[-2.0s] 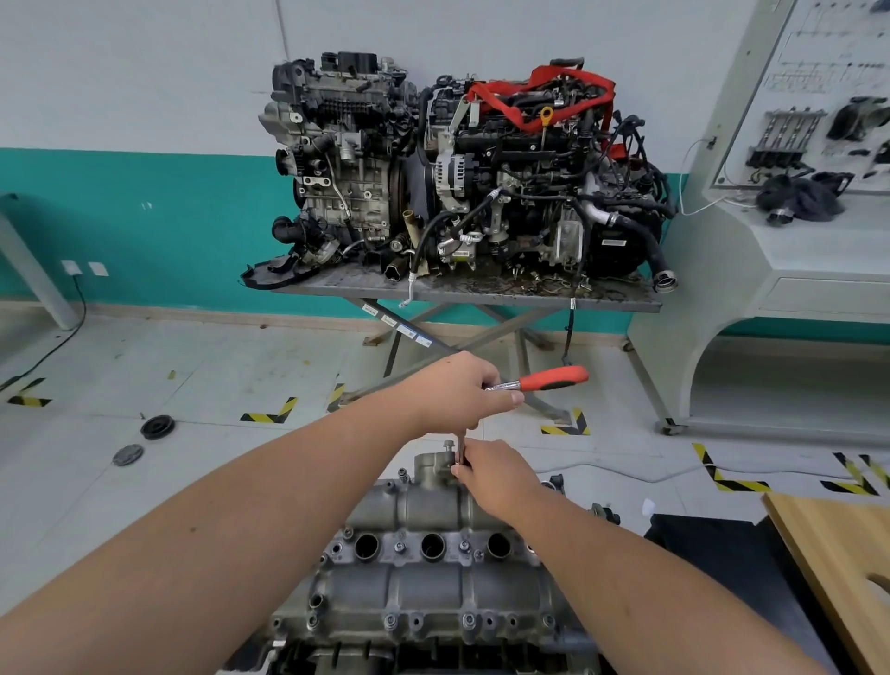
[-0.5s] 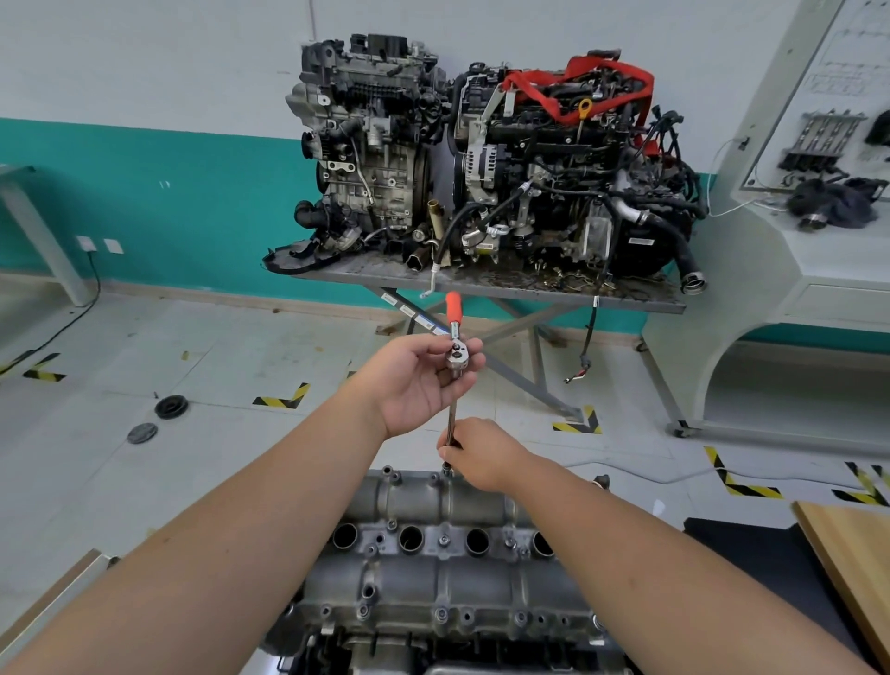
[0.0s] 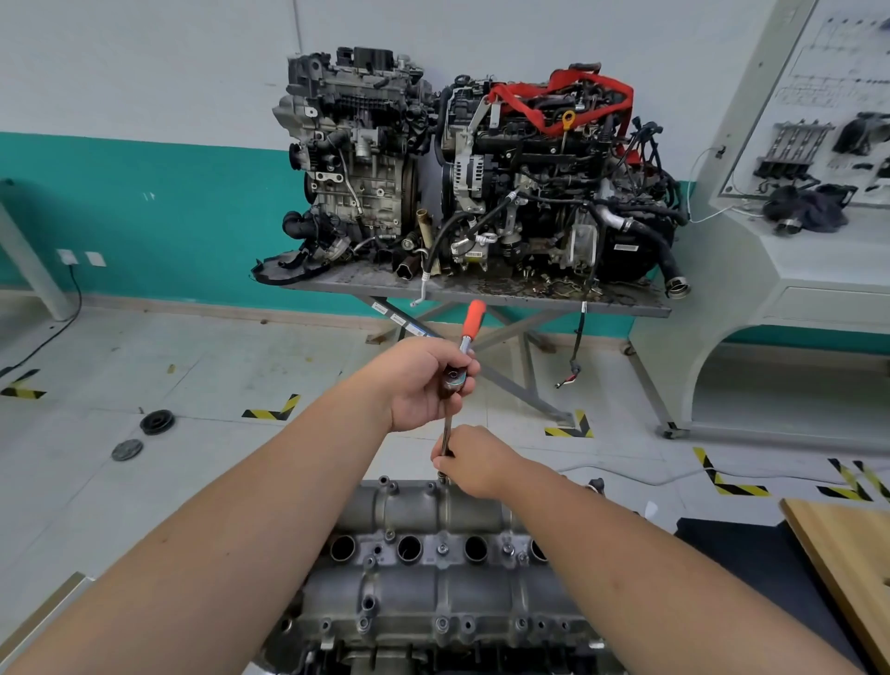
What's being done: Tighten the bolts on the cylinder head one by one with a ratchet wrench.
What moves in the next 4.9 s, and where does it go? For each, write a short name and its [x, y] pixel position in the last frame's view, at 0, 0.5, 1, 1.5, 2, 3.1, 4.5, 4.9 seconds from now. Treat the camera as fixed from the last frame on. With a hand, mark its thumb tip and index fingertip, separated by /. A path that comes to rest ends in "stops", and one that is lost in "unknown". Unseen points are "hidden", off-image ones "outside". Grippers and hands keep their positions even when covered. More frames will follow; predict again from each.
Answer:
red-handled ratchet wrench with extension bar: [466, 342] [504, 384] [491, 412] [464, 419] [423, 361] [460, 354] [401, 363] [459, 382]
left hand: [466, 366]/[474, 359] [496, 393]/[468, 388] [496, 398]/[468, 386] [485, 413]/[475, 367] [444, 472]/[438, 480] [444, 467]/[426, 484] [449, 467]/[434, 491] [446, 456]/[428, 488]
right hand: [441, 458]/[438, 467] [438, 455]/[452, 472] [479, 415]/[467, 392] [467, 391]/[414, 386] [427, 380]/[450, 397] [415, 362]/[434, 361] [397, 373]/[396, 385] [414, 366]/[398, 357]

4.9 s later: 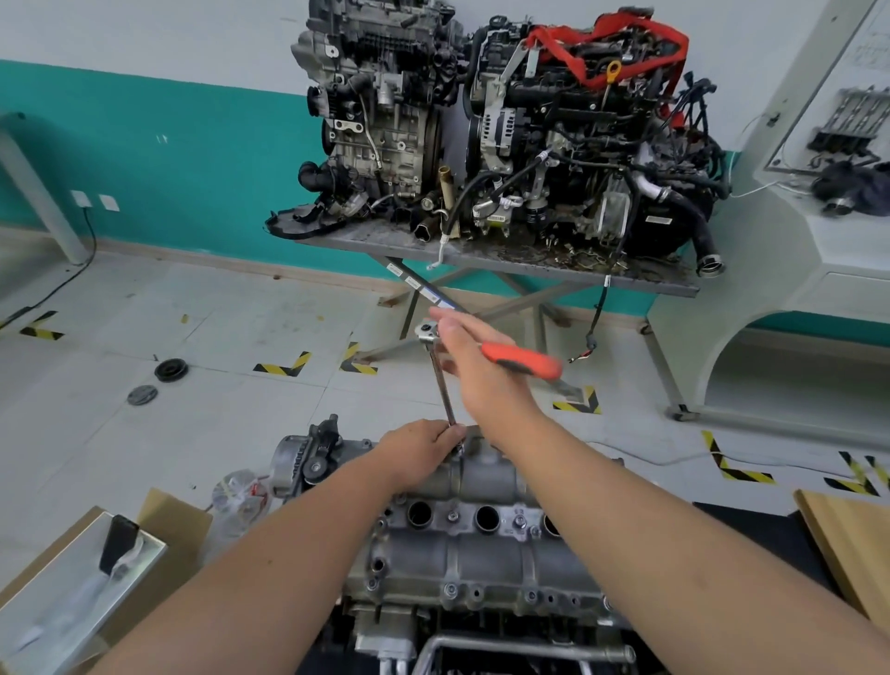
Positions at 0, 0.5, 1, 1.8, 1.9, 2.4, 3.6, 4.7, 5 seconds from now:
red-handled ratchet wrench with extension bar: [483, 349] [406, 334] [518, 338] [466, 314] [514, 323] [422, 383] [453, 376] [511, 357] [422, 380]
left hand: [462, 425]/[442, 455] [463, 436]/[443, 458] [462, 439]/[451, 453] [461, 440]/[447, 458] [461, 439]/[447, 458] [455, 437]/[449, 440] [453, 439]/[444, 459] [461, 451]/[451, 452] [453, 451]/[451, 444]
right hand: [439, 329]/[422, 318] [422, 328]/[440, 335] [465, 310]/[456, 293] [451, 329]/[446, 327] [459, 325]/[463, 320] [443, 360]/[420, 340] [450, 354]/[437, 327] [462, 321]/[448, 310] [443, 354]/[432, 332]

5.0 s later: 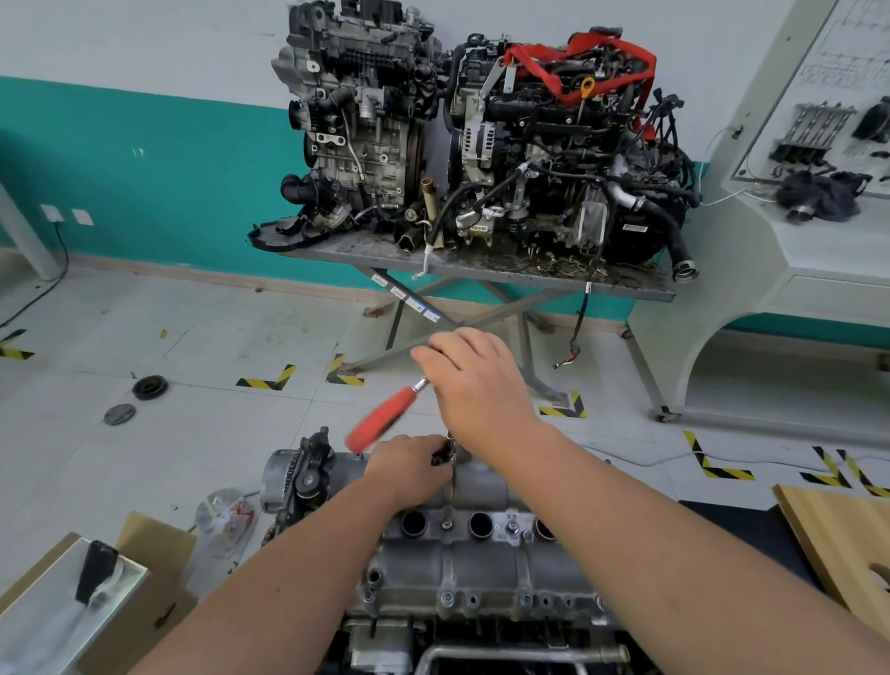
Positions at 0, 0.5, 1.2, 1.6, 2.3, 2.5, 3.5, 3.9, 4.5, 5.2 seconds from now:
red-handled ratchet wrench with extension bar: [413, 390] [449, 324] [446, 399] [417, 335] [459, 378] [402, 381] [486, 388] [433, 402] [438, 333] [456, 397]
right hand: [434, 363]/[422, 342] [437, 349]/[434, 351] [437, 367]/[426, 351] [434, 334]/[442, 350] [427, 356]/[411, 341] [423, 371]/[423, 359] [436, 351]/[419, 324] [447, 374]/[423, 350] [440, 356]/[437, 365] [451, 375]/[431, 349]

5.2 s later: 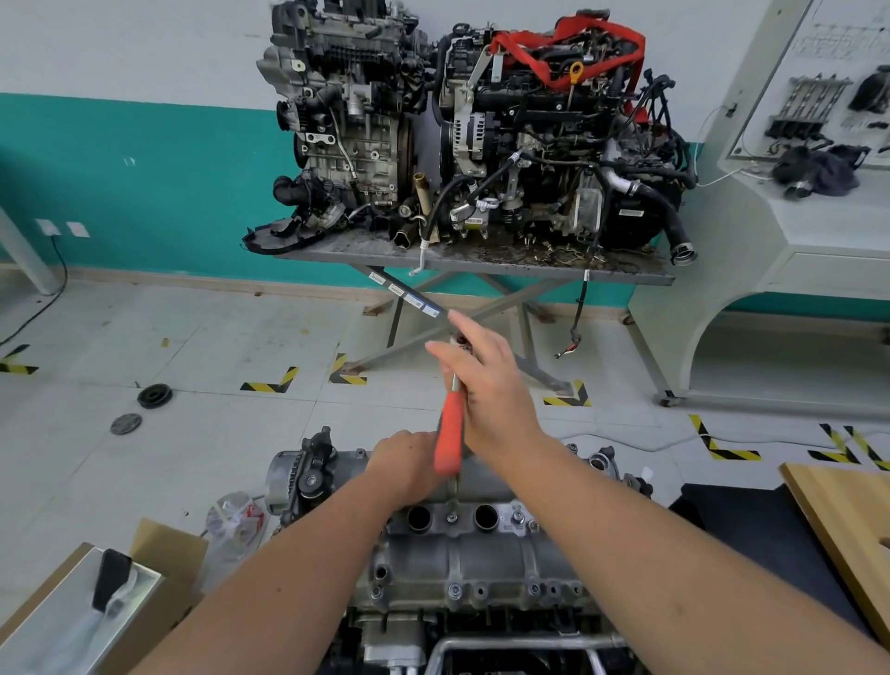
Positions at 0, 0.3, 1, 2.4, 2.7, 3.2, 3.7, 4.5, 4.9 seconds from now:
red-handled ratchet wrench with extension bar: [455, 391] [408, 361] [505, 335] [433, 330] [510, 352] [410, 406] [447, 324] [449, 403] [414, 342]
right hand: [448, 369]/[427, 343] [423, 362]/[426, 319] [457, 339]/[437, 351] [430, 352]/[429, 356] [452, 331]/[451, 333] [423, 382]/[411, 352] [440, 341]/[432, 347] [438, 380]/[421, 353] [428, 344]/[441, 352]

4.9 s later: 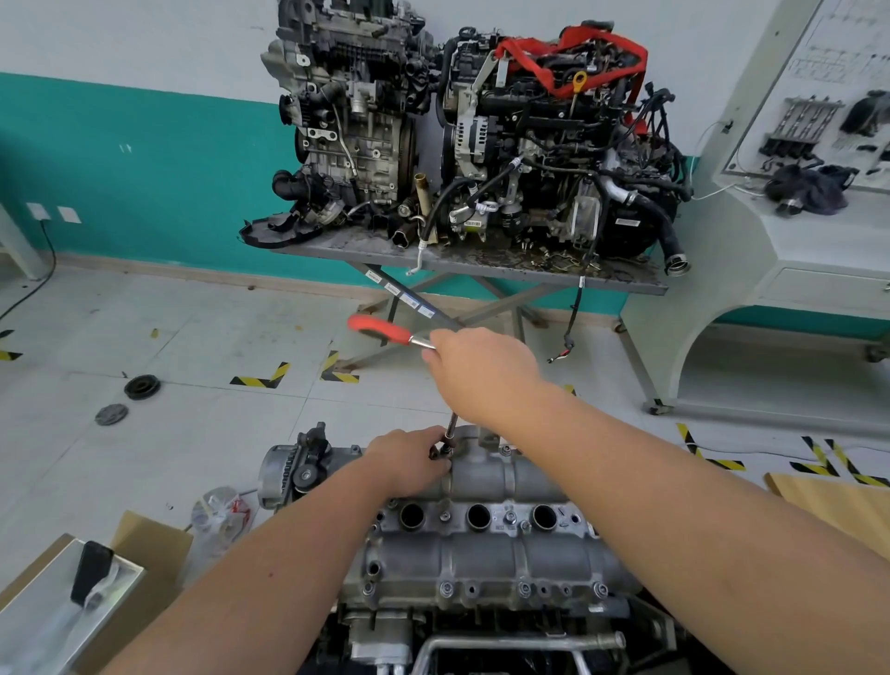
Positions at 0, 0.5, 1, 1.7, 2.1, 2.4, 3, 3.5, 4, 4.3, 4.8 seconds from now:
red-handled ratchet wrench with extension bar: [413, 340] [523, 357] [435, 398] [493, 331] [470, 384] [411, 379] [487, 326] [490, 371] [414, 403] [405, 383] [407, 342]
right hand: [429, 341]/[441, 350] [482, 329]/[473, 335] [457, 375]/[440, 365] [454, 339]/[452, 336] [449, 364]/[436, 338] [423, 372]/[422, 343] [453, 331]/[452, 329] [447, 357]/[462, 314] [419, 371]/[430, 365] [417, 363]/[437, 376] [409, 368]/[417, 378]

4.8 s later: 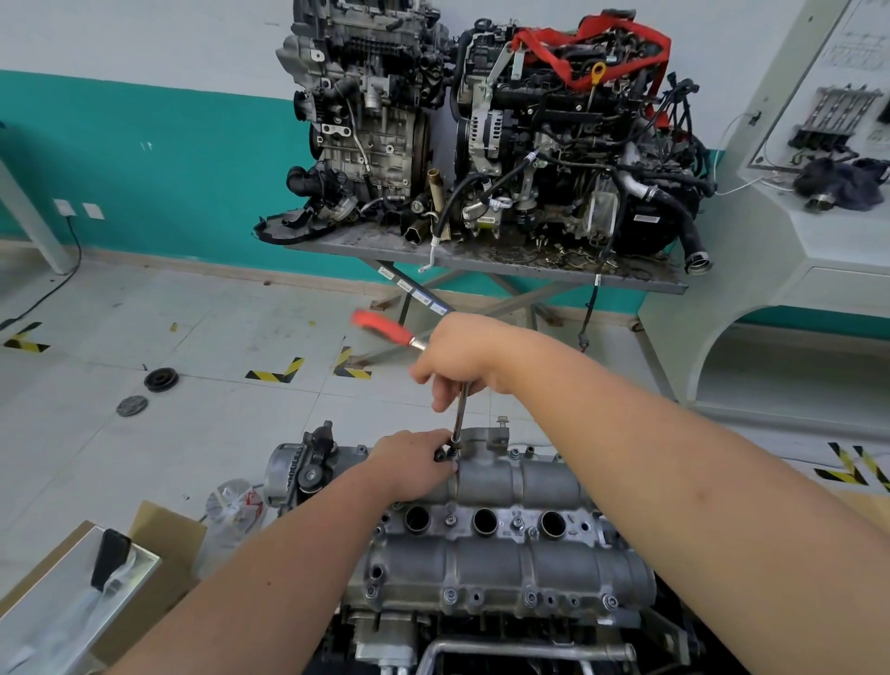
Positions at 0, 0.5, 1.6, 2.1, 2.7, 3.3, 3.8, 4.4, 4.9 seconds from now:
red-handled ratchet wrench with extension bar: [414, 342] [437, 320] [400, 357] [406, 334] [418, 349] [417, 344] [412, 356] [500, 328] [495, 407]
left hand: [453, 461]/[445, 449] [453, 458]/[448, 445] [453, 458]/[448, 446] [451, 460]/[438, 465] [417, 326]/[443, 343] [416, 325]/[447, 344] [411, 337]/[438, 347] [498, 329]/[484, 341] [531, 381]/[493, 374]
right hand: [414, 369]/[422, 380] [415, 333]/[425, 348] [380, 361]/[424, 369] [392, 327]/[433, 352] [444, 352]/[417, 345] [438, 356]/[420, 350] [438, 366]/[437, 354] [446, 404]/[436, 375] [457, 461]/[463, 447]

